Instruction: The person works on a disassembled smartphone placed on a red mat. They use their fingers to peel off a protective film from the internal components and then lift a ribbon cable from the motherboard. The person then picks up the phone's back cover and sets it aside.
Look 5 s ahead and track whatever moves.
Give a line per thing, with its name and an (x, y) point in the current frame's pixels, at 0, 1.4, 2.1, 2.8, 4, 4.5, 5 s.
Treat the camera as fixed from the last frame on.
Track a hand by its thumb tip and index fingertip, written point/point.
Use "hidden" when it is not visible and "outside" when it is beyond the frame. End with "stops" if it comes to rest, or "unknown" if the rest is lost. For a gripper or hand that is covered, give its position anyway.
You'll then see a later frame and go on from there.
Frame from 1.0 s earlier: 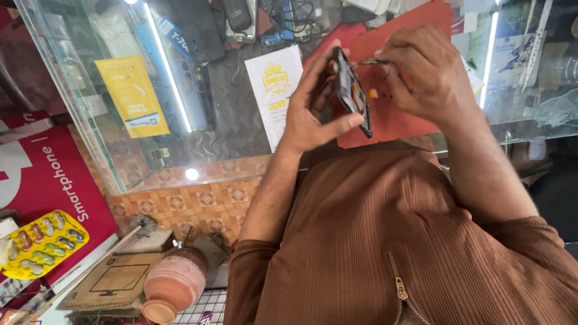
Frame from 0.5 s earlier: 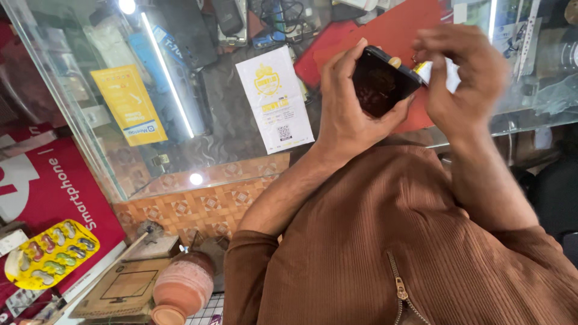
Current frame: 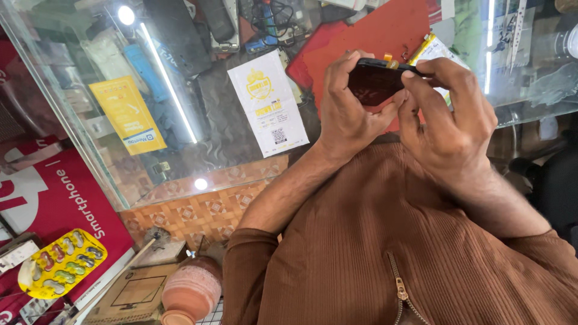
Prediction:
black smartphone chassis: (384, 74) (389, 70) (378, 76) (378, 80) (343, 85) (341, 84) (349, 78)
phone screen panel with mint-green backing: (379, 83) (379, 82) (373, 86) (373, 90) (339, 87) (335, 85) (303, 82)
left hand: (403, 92)/(356, 59) (397, 84)/(359, 54) (393, 85)/(360, 55) (388, 82)/(361, 68) (355, 122)/(323, 49) (349, 112)/(317, 52) (315, 96)/(281, 41)
right hand: (415, 93)/(408, 75) (396, 91)/(393, 67) (393, 91)/(400, 67) (385, 93)/(397, 72) (357, 122)/(338, 58) (355, 121)/(337, 63) (354, 116)/(344, 53)

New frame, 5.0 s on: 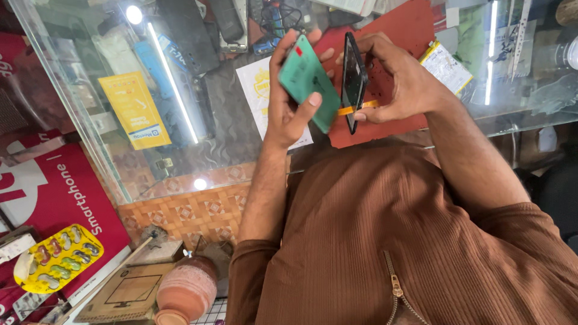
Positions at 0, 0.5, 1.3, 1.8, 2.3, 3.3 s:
black smartphone chassis: (354, 81) (363, 58) (378, 59) (356, 74) (356, 84) (365, 92)
phone screen panel with mint-green backing: (310, 83) (279, 95) (225, 127) (202, 99) (197, 104) (197, 104)
phone motherboard: hidden hidden (392, 66) (384, 75) (377, 84) (386, 37)
left hand: (320, 97)/(289, 42) (281, 88)/(257, 66) (215, 115)/(191, 105) (234, 102)/(169, 77) (307, 84)/(284, 59) (347, 84)/(317, 67)
right hand: (358, 118)/(350, 56) (361, 82)/(366, 35) (369, 88)/(398, 34) (349, 102)/(378, 59) (374, 102)/(387, 56) (387, 29)/(394, 28)

